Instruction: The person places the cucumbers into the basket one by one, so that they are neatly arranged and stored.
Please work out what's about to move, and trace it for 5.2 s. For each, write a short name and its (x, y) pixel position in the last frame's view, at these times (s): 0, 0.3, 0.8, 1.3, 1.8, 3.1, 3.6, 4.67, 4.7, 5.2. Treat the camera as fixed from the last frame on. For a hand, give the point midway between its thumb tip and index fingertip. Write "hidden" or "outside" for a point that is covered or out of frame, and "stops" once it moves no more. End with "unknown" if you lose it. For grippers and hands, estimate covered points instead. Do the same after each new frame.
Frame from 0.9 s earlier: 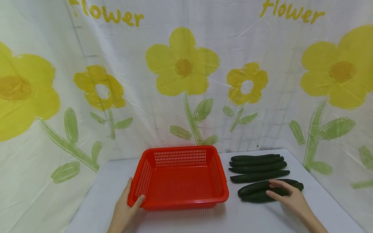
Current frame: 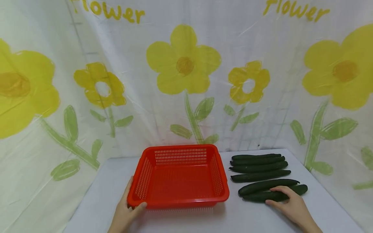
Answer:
dark green cucumber: (275, 195) (279, 197) (279, 198) (279, 199) (275, 195) (271, 184) (268, 173) (243, 157) (242, 157) (224, 152)
right hand: (265, 196) (267, 197) (268, 198) (268, 198) (265, 194) (260, 183) (257, 173) (234, 158) (233, 157) (214, 154)

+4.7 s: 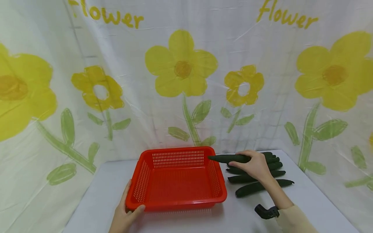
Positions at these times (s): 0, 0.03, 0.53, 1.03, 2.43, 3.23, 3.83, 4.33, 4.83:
dark green cucumber: (240, 158) (239, 158) (222, 154) (208, 150) (180, 158) (180, 167) stops
right hand: (231, 159) (230, 159) (211, 155) (197, 152) (171, 159) (170, 168) (168, 163) (167, 157) (198, 153)

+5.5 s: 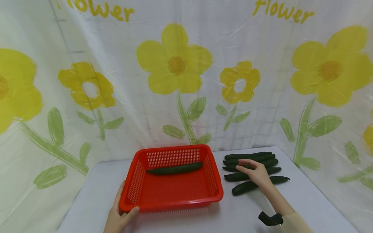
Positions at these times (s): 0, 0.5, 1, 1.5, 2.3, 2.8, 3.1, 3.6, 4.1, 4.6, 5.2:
dark green cucumber: (260, 182) (260, 182) (260, 183) (262, 185) (263, 185) (264, 183) (265, 182) (263, 178) (261, 173) (256, 166) (238, 155)
right hand: (235, 163) (251, 176) (256, 182) (258, 185) (259, 184) (260, 183) (261, 182) (259, 178) (256, 172) (252, 165) (234, 154)

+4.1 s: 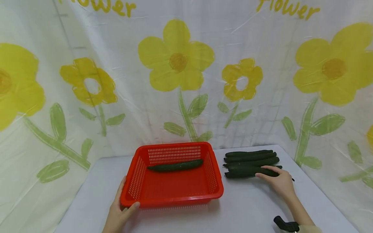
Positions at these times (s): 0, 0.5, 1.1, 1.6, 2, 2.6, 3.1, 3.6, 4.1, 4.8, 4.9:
dark green cucumber: (261, 171) (256, 164) (239, 153) (224, 149) (206, 146) (184, 145) (175, 151) (176, 149) (168, 151) (171, 161) (171, 161)
right hand: (257, 171) (253, 163) (235, 152) (219, 148) (202, 146) (180, 146) (172, 151) (171, 149) (164, 151) (167, 160) (167, 161)

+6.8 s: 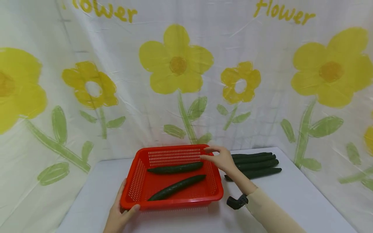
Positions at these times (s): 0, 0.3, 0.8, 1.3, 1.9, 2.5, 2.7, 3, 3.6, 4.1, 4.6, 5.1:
dark green cucumber: (254, 174) (254, 174) (254, 174) (253, 174) (254, 172) (255, 173) (255, 173) (255, 173) (254, 160) (246, 149) (224, 142) (196, 141)
right hand: (200, 153) (223, 158) (254, 170) (248, 175) (248, 172) (249, 173) (250, 174) (250, 173) (249, 160) (241, 148) (220, 142) (193, 141)

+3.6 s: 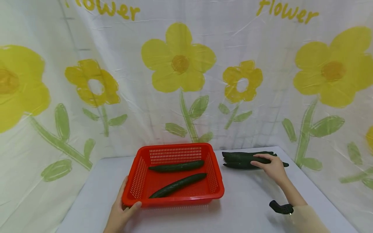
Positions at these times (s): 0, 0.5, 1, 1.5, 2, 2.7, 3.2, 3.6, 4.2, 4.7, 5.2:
dark green cucumber: (255, 159) (247, 148) (225, 141) (198, 140) (182, 143) (173, 147) (174, 155) (175, 165) (177, 172) (176, 177) (176, 177)
right hand: (250, 159) (242, 147) (222, 141) (194, 140) (179, 143) (169, 148) (168, 155) (170, 163) (172, 165) (170, 161) (171, 159)

